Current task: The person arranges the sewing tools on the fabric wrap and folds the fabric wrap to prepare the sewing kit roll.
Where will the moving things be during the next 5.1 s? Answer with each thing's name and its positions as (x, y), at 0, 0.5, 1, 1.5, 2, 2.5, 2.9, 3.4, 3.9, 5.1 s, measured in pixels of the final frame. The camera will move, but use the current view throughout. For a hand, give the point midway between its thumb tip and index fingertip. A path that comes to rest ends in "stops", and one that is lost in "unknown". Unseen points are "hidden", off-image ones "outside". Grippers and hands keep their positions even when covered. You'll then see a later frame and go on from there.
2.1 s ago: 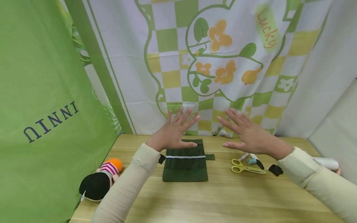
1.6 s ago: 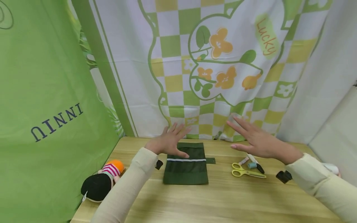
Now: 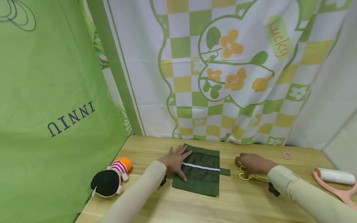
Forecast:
yellow scissors: (250, 176) (249, 171) (215, 139) (187, 151) (185, 159) (185, 166) (185, 168) stops
light blue thread spool: (261, 170) (261, 170) (261, 170) (261, 170) (261, 170) (261, 170) (261, 170) (261, 170) (261, 170) (199, 158)
left hand: (192, 164) (194, 163) (191, 166) (187, 166) (185, 160) (185, 163) (186, 165) (187, 166) unknown
right hand: (241, 172) (242, 165) (218, 133) (192, 144) (190, 149) (189, 157) (189, 161) (191, 158) (252, 154) (200, 156)

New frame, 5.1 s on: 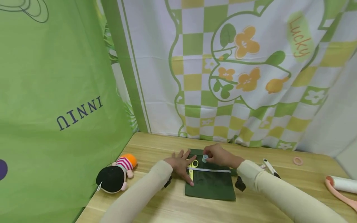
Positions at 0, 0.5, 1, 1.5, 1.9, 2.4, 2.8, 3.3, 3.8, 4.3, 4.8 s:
light blue thread spool: (205, 159) (201, 165) (199, 168) stops
white and black thread snips: (271, 168) (271, 168) (271, 168) (271, 168) (271, 168) (271, 168) (271, 168) (274, 172) (251, 147) (207, 154) (206, 168)
right hand: (207, 157) (202, 164) (201, 165) (201, 164) (201, 166) (215, 156) (268, 158) (270, 163) (243, 134) (207, 143) (206, 156)

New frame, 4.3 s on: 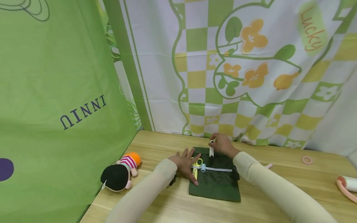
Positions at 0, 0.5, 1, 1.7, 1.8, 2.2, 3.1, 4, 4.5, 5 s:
white and black thread snips: (211, 153) (211, 167) (211, 171) stops
small pink needle tube: (268, 167) (268, 167) (268, 167) (268, 167) (268, 167) (268, 167) (245, 149) (217, 164) (217, 170) (217, 170)
right hand: (212, 141) (211, 155) (211, 160) (212, 160) (219, 155) (261, 160) (246, 149) (218, 159) (218, 163) unknown

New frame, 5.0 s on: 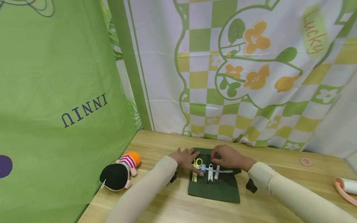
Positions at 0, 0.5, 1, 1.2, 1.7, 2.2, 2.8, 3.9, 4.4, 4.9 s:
dark green fabric wrap: (213, 175) (214, 174) (220, 176) (222, 187) (222, 187) (223, 185) (222, 187) (223, 183) (220, 178) (219, 180)
yellow scissors: (196, 168) (196, 168) (209, 187) (221, 204) (223, 205) (222, 200) (213, 181) hidden hidden hidden
light blue thread spool: (203, 168) (203, 168) (214, 179) (221, 192) (222, 194) (222, 195) hidden hidden hidden hidden
white and black thread snips: (210, 174) (210, 174) (221, 176) (227, 186) (227, 187) (227, 190) hidden hidden hidden hidden
small pink needle tube: (217, 171) (217, 171) (220, 169) (223, 178) (222, 179) (223, 181) hidden hidden hidden hidden
left hand: (203, 160) (199, 154) (194, 174) (195, 196) (196, 202) (198, 194) (199, 181) (201, 180) (201, 168) (200, 170)

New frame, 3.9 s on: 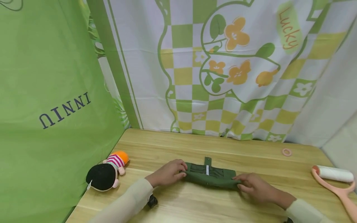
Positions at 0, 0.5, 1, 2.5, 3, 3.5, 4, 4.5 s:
left hand: (188, 175) (189, 163) (188, 166) (209, 171) stops
right hand: (235, 182) (230, 168) (227, 169) (211, 163) (209, 167) (209, 172) stops

